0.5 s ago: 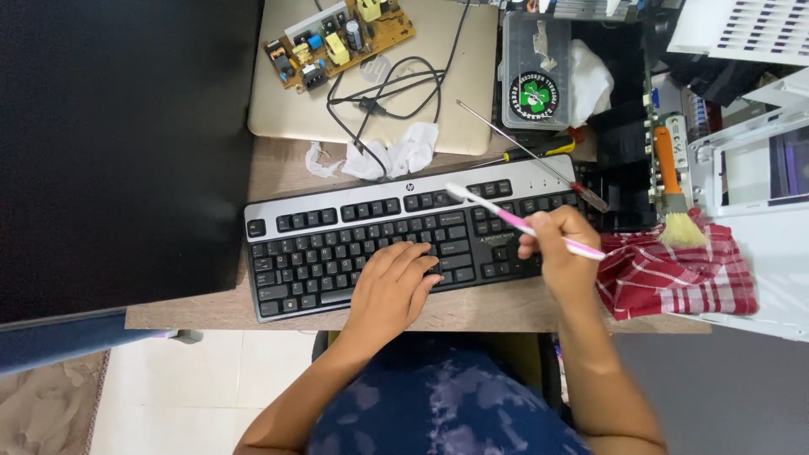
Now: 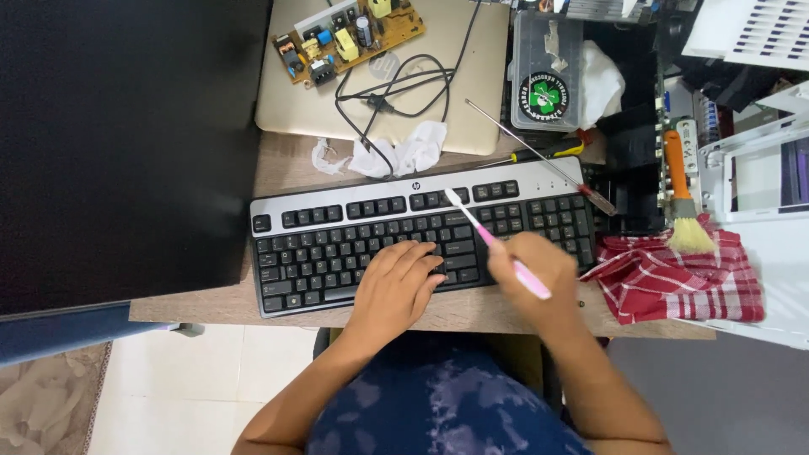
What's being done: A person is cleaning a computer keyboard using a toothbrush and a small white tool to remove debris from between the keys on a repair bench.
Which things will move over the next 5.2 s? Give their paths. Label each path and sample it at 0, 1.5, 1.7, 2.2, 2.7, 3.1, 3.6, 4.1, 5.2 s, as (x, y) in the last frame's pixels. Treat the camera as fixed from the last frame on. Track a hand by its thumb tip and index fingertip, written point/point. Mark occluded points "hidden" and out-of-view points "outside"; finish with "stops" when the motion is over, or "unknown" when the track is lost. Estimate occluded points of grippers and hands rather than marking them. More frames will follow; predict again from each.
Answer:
pink and white toothbrush: (496, 245) (505, 245) (498, 241) (491, 254) (496, 244) (522, 230) (527, 211) (507, 225) (507, 213)
right hand: (489, 246)/(502, 263) (498, 240)/(510, 260) (495, 238)/(508, 257) (484, 256)/(497, 273) (489, 244)/(502, 267) (526, 221)/(528, 237) (544, 201)/(532, 202) (518, 220)/(511, 220) (618, 373)/(616, 321)

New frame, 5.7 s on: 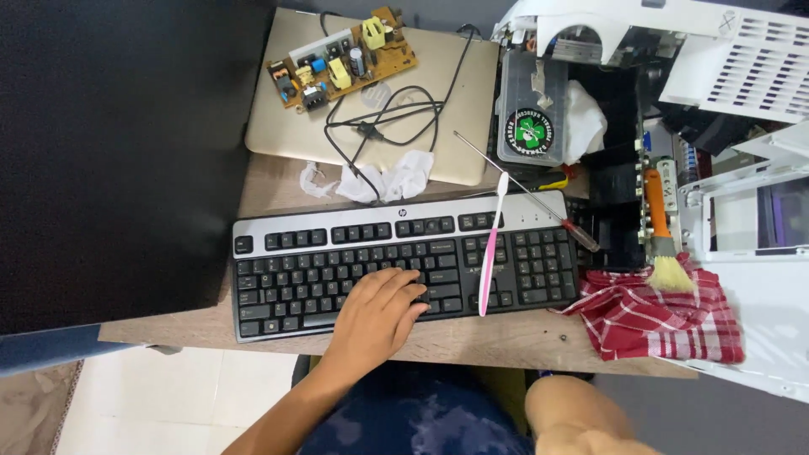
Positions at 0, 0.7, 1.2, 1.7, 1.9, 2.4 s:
pink and white toothbrush: (492, 245) (492, 245) (481, 245) (516, 257) (517, 250) (486, 282)

